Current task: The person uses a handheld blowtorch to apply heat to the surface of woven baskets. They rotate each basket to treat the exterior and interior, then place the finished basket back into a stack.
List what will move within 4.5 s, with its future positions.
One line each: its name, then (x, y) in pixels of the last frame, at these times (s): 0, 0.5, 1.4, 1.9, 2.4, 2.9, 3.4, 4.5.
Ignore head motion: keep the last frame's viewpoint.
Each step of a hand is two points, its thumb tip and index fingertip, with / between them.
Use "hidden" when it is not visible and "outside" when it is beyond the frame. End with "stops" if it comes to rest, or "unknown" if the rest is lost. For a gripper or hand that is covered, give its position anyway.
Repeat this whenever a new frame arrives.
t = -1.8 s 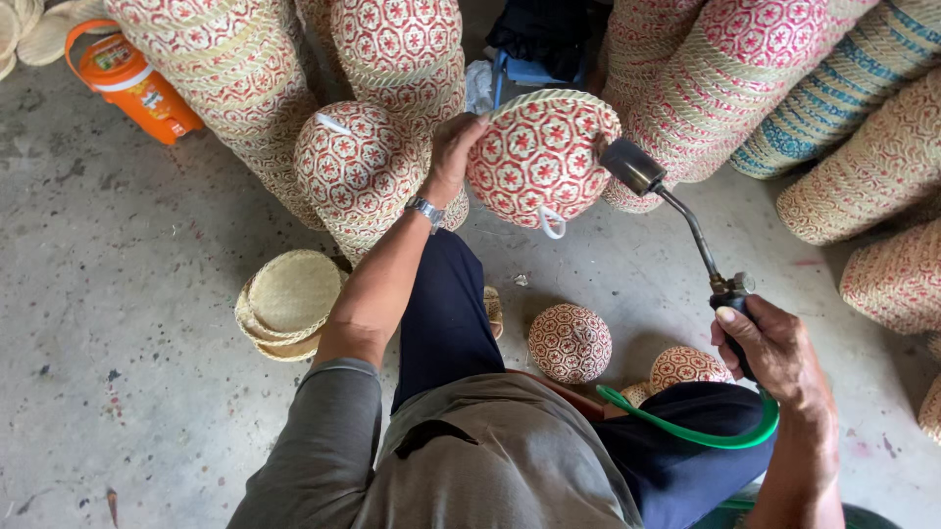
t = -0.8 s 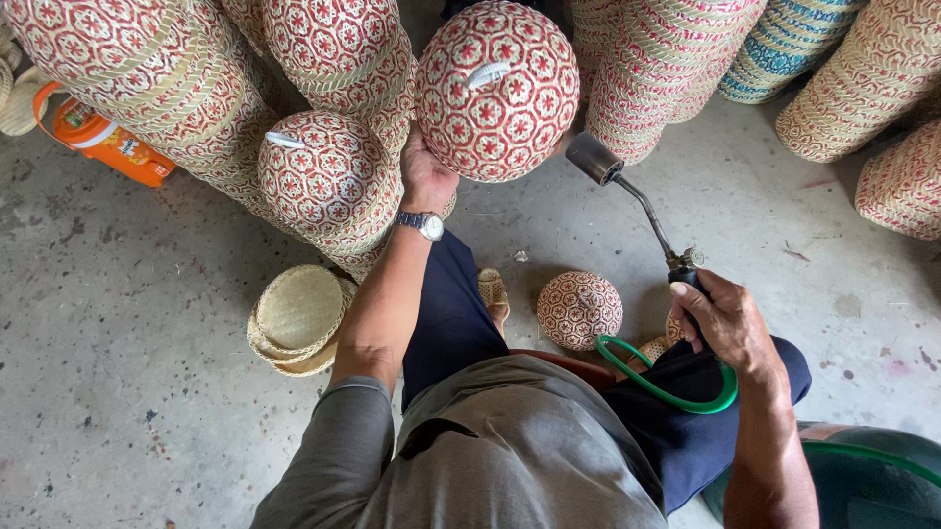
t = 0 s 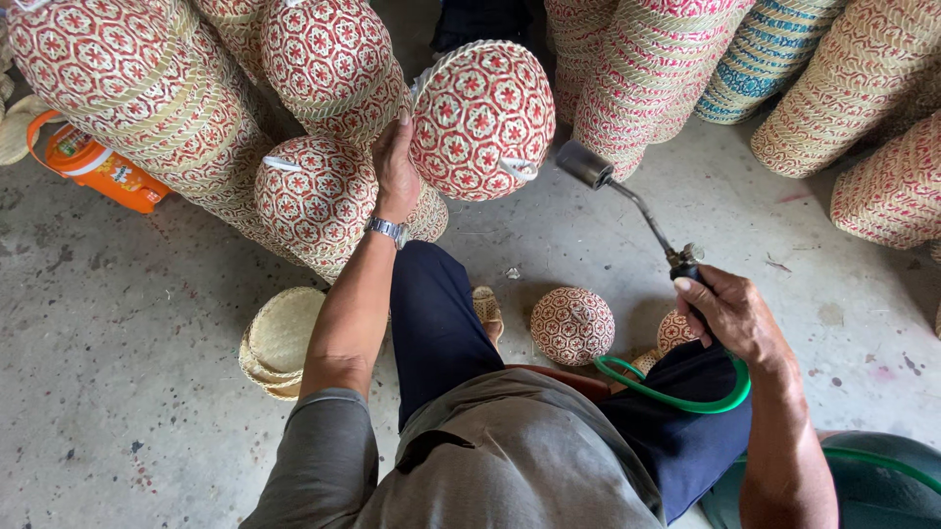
gas blowtorch with green hose: (656, 231) (634, 229) (652, 236) (659, 208) (609, 252) (679, 213) (645, 215) (649, 226)
red-patterned woven dome basket: (481, 121) (495, 141) (488, 138) (489, 151) (479, 136) (503, 165) (512, 156) (478, 138)
left hand: (403, 122)/(414, 113) (442, 145)/(451, 160) (427, 148)/(438, 140) (417, 138)/(424, 134) (419, 151)/(433, 149) (430, 165)/(438, 167) (470, 168)/(484, 175) (489, 199)/(489, 191)
right hand: (681, 282)/(687, 310) (666, 279)/(677, 299) (676, 286)/(686, 315) (692, 261)/(700, 291) (641, 296)/(651, 320) (707, 264)/(707, 291) (670, 268)/(676, 295) (680, 278)/(685, 303)

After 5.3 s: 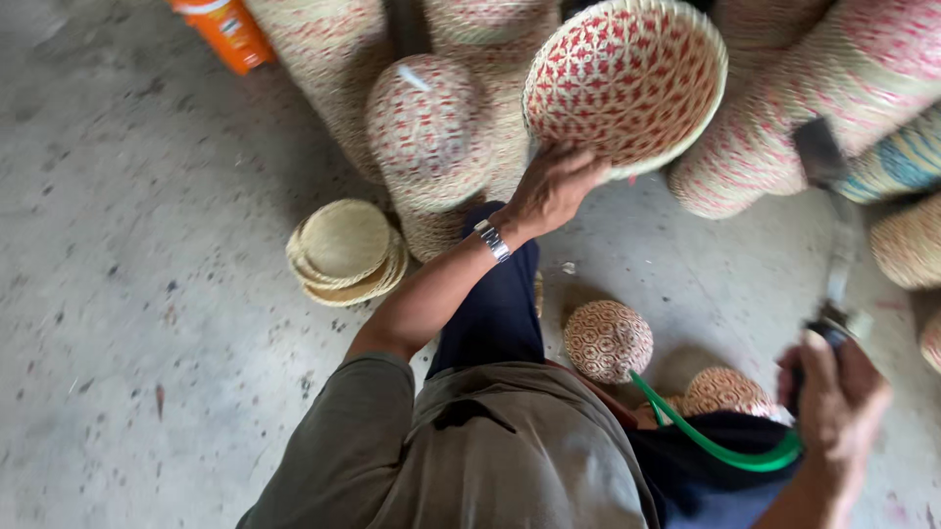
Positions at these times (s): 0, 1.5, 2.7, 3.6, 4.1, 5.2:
gas blowtorch with green hose: (838, 272) (844, 332) (827, 288) (733, 288) (739, 285) (792, 290)
red-patterned woven dome basket: (625, 88) (422, 94) (422, 118) stops
red-patterned woven dome basket: (607, 341) (607, 341) (618, 311) (615, 142) (609, 109) (616, 181)
left hand: (592, 178)/(597, 171) (509, 173)/(497, 129) (639, 304)/(634, 311) (564, 161)/(569, 166) (554, 128)/(566, 144) (583, 116)/(567, 134)
right hand: (813, 335)/(791, 356) (816, 372)/(808, 379) (802, 320)/(799, 325) (734, 348)/(725, 377) (733, 344)/(718, 367) (792, 359)/(772, 375)

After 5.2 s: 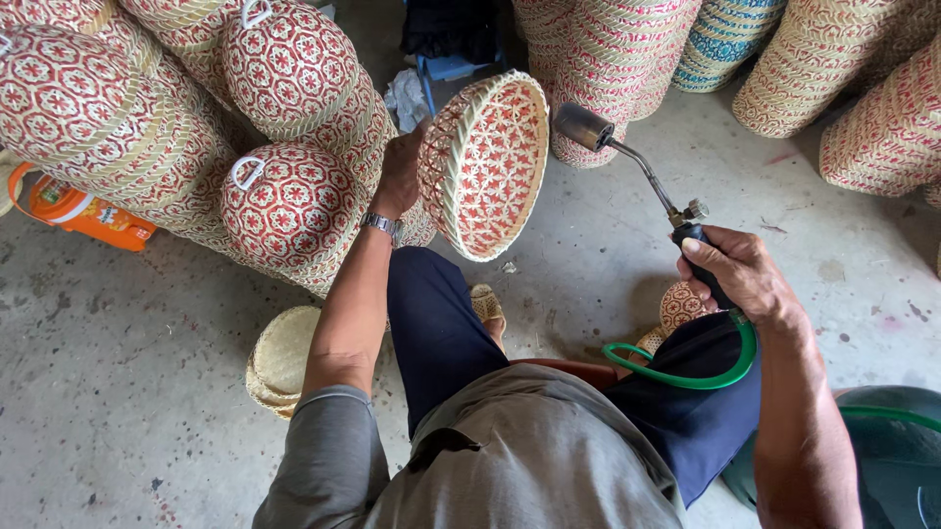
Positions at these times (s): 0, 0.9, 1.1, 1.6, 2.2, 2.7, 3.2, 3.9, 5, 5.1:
gas blowtorch with green hose: (657, 187) (641, 223) (643, 219) (632, 224) (629, 239) (662, 233) (635, 239) (699, 189) (585, 239) (590, 218)
red-patterned woven dome basket: (485, 165) (475, 151) (478, 164) (484, 154) (478, 137) (483, 138) (508, 156) (596, 220) (535, 172) (531, 170)
left hand: (425, 125)/(423, 146) (440, 125)/(425, 145) (429, 139)/(427, 154) (432, 154)/(441, 171) (441, 167)/(454, 167) (429, 152)/(453, 149) (448, 154)/(467, 148) (505, 205)/(524, 201) (497, 229)/(481, 195) (496, 228)/(479, 197)
right hand: (686, 244)/(681, 265) (676, 272)/(686, 292) (668, 277)/(678, 295) (662, 284)/(673, 296) (664, 298)/(673, 324) (691, 288)/(686, 312) (671, 289)/(679, 309) (659, 244)/(668, 254) (599, 281)/(608, 274) (607, 276)/(619, 284)

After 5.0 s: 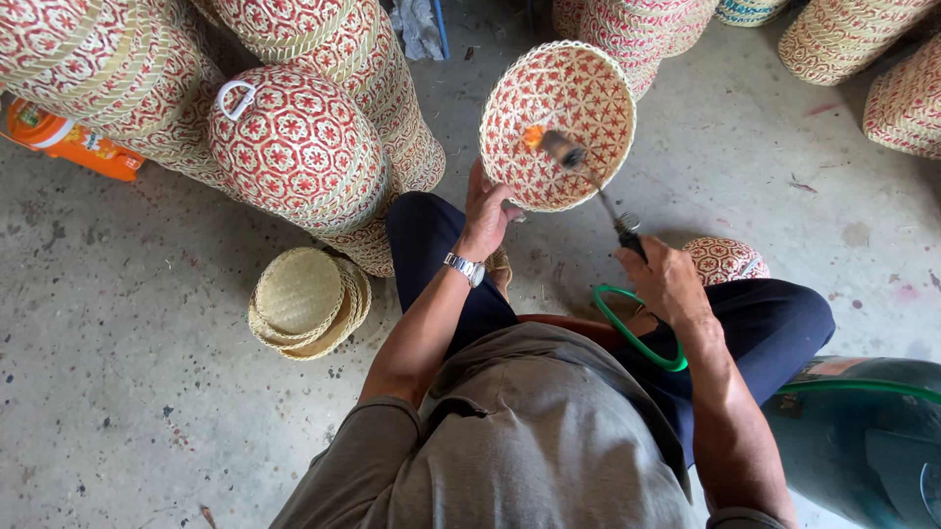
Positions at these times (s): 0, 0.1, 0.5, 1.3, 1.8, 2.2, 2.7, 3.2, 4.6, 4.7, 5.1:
gas blowtorch with green hose: (606, 203) (611, 180) (608, 217) (595, 223) (607, 212) (644, 186) (642, 155) (605, 199) (715, 190) (688, 200) (694, 189)
red-patterned woven dome basket: (557, 126) (552, 124) (518, 96) (493, 88) (497, 90) (508, 106) (550, 132) (576, 147) (536, 134) (525, 129) (501, 107)
left hand: (509, 188)/(493, 150) (508, 187)/(490, 151) (490, 171)/(473, 147) (474, 160)/(449, 136) (477, 168)/(451, 138) (482, 170)/(456, 154) (497, 167)/(489, 159) (498, 145)/(508, 148) (494, 132)/(489, 146) (478, 118)/(476, 135) (407, 106)/(430, 92)
right hand: (618, 249)/(627, 242) (625, 243)/(637, 252) (639, 284)/(641, 287) (624, 279)/(630, 283) (631, 271)/(639, 275) (658, 243)/(671, 259) (659, 216)/(667, 233) (635, 245)/(642, 247) (729, 248)/(725, 277) (721, 260)/(719, 286) (719, 254)/(716, 282)

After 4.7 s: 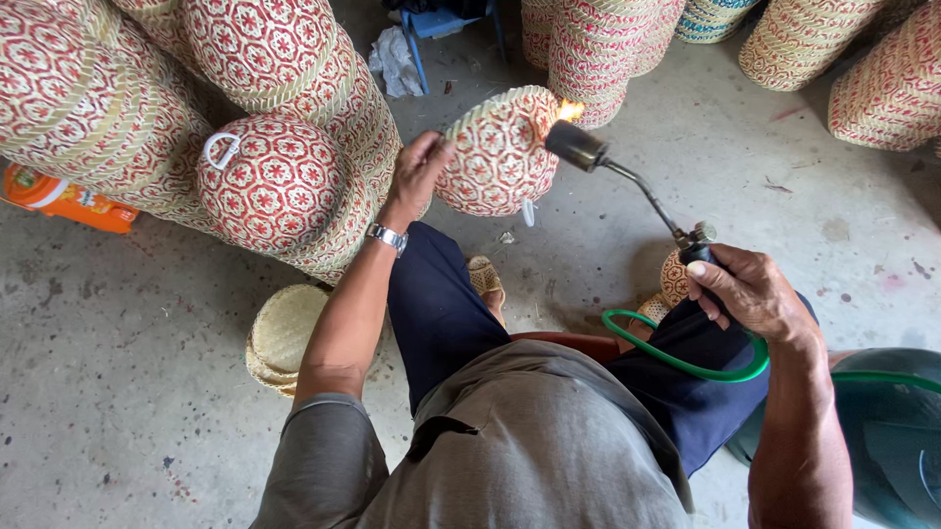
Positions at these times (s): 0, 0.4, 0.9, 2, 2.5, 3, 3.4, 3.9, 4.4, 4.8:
gas blowtorch with green hose: (657, 206) (660, 195) (648, 212) (638, 194) (638, 177) (619, 174) (598, 206) (645, 195) (660, 174) (616, 202)
red-patterned woven dome basket: (497, 151) (471, 133) (479, 107) (452, 98) (470, 112) (468, 118) (467, 117) (461, 109) (469, 124) (481, 115)
left hand: (450, 145)/(451, 161) (381, 140)/(402, 125) (406, 146)/(429, 127) (376, 126)/(389, 106) (401, 117)/(411, 135) (414, 135)/(428, 126) (408, 143)/(421, 131) (383, 136)/(399, 122) (408, 121)/(422, 129) (426, 124)/(434, 116)
right hand: (695, 261)/(697, 287) (691, 256)/(693, 283) (680, 265)/(685, 290) (665, 254)/(671, 280) (670, 231)/(679, 260) (644, 237)/(656, 259) (635, 259)/(648, 278) (673, 246)/(679, 274) (690, 225)/(701, 252) (663, 249)/(674, 270)

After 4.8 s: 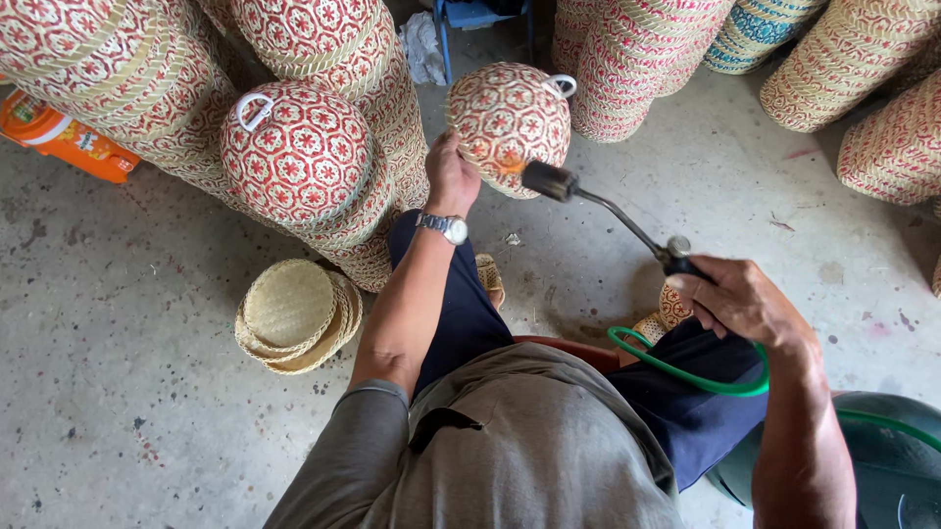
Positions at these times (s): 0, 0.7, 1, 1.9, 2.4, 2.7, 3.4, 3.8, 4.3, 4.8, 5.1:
gas blowtorch with green hose: (634, 228) (697, 199) (658, 207) (676, 200) (733, 195) (758, 229) (777, 272) (783, 242) (782, 190) (824, 196) (839, 186)
red-patterned woven dome basket: (507, 128) (510, 129) (504, 131) (262, 108) (268, 122) (274, 126) (277, 138) (286, 130) (257, 137) (257, 137) hidden
left hand: (453, 130)/(462, 123) (432, 136)/(446, 129) (458, 145)/(469, 134) (199, 154)/(183, 144) (215, 119)/(169, 111) (214, 67)/(203, 91) (243, 90)/(232, 79) (258, 105)/(216, 48) (440, 180)/(437, 133) (637, 267)/(646, 252) (698, 300)/(713, 285)
right hand: (675, 279)/(683, 301) (714, 250)/(718, 278) (681, 264)/(689, 292) (693, 267)/(688, 277) (731, 266)/(725, 276) (755, 280)/(747, 285) (774, 286)/(761, 289) (767, 286)/(756, 289) (751, 243)/(742, 244) (793, 230)/(785, 232) (803, 216)/(794, 223)

